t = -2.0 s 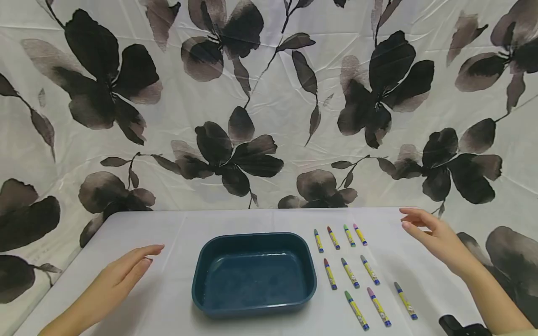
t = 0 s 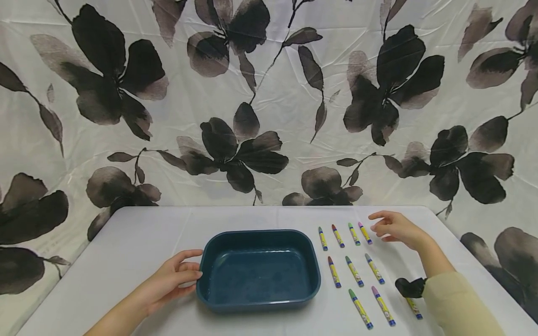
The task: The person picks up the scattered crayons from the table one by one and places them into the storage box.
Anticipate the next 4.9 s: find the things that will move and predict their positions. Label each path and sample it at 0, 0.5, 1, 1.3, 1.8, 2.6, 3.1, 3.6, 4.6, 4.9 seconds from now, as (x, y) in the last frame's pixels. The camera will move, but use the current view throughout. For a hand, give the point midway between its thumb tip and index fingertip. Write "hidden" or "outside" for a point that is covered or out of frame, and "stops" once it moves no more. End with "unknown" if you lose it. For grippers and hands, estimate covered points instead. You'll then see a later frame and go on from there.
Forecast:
pink-purple crayon with yellow wrapper: (365, 232) (365, 232) (366, 233) (365, 233) (365, 232) (362, 224) (350, 216) (342, 212) (315, 228) (302, 235)
right hand: (360, 222) (358, 225) (353, 228) (353, 230) (354, 229) (351, 219) (340, 213) (332, 209) (305, 223) (292, 229)

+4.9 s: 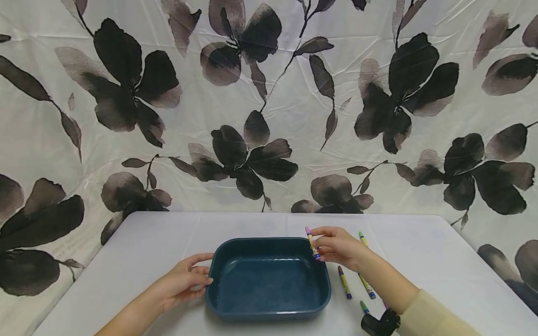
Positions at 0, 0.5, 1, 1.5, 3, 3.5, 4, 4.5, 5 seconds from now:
pink-purple crayon with yellow wrapper: (312, 243) (296, 254) (281, 271) (271, 280) (257, 287) stops
right hand: (302, 236) (285, 248) (270, 264) (261, 274) (275, 253) (298, 238) (323, 226) (338, 222) (347, 219)

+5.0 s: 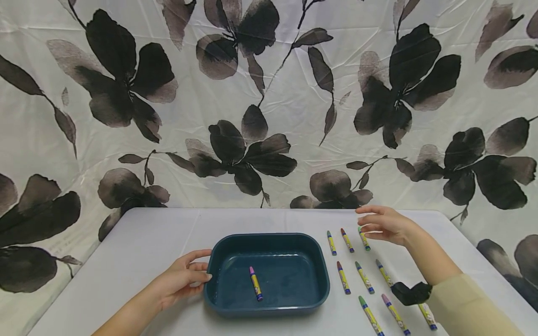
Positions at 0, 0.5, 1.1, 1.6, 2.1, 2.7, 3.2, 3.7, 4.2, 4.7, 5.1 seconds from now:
light green crayon with yellow wrapper: (364, 239) (364, 239) (364, 239) (362, 238) (363, 238) (354, 226) (338, 224) (323, 224) (306, 235) (290, 249) (280, 260)
right hand: (346, 215) (351, 219) (359, 228) (354, 235) (352, 234) (342, 223) (329, 220) (315, 219) (296, 229) (281, 241) (271, 253)

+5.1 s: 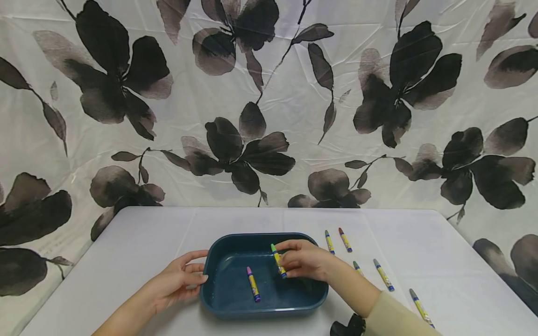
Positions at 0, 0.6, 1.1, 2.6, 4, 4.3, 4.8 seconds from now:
light green crayon with yellow wrapper: (278, 260) (271, 269) (257, 285) stops
right hand: (269, 253) (261, 261) (257, 265) (292, 231) (323, 221) (328, 223) (332, 228)

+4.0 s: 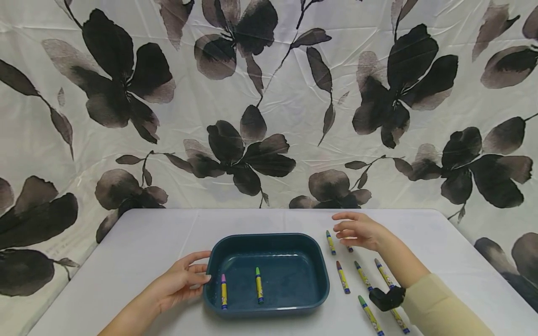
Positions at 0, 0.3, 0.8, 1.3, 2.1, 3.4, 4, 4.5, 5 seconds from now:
dark red crayon with yellow wrapper: (350, 248) (350, 248) (350, 248) (350, 248) (346, 240) (338, 227) (331, 226) (323, 226) (315, 230)
right hand: (324, 222) (328, 223) (333, 228) (337, 230) (335, 236) (327, 222) (320, 221) (314, 220) (306, 223)

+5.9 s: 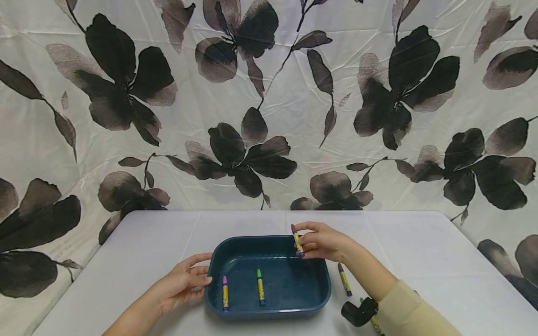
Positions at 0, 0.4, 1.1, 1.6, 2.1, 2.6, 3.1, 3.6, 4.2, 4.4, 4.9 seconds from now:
dark red crayon with yellow wrapper: (298, 241) (293, 246) (284, 259) (278, 270) (266, 283) stops
right hand: (287, 234) (283, 239) (274, 252) (267, 263) (266, 267) (267, 260) (269, 254) (274, 248) (283, 238) (287, 235) (298, 227)

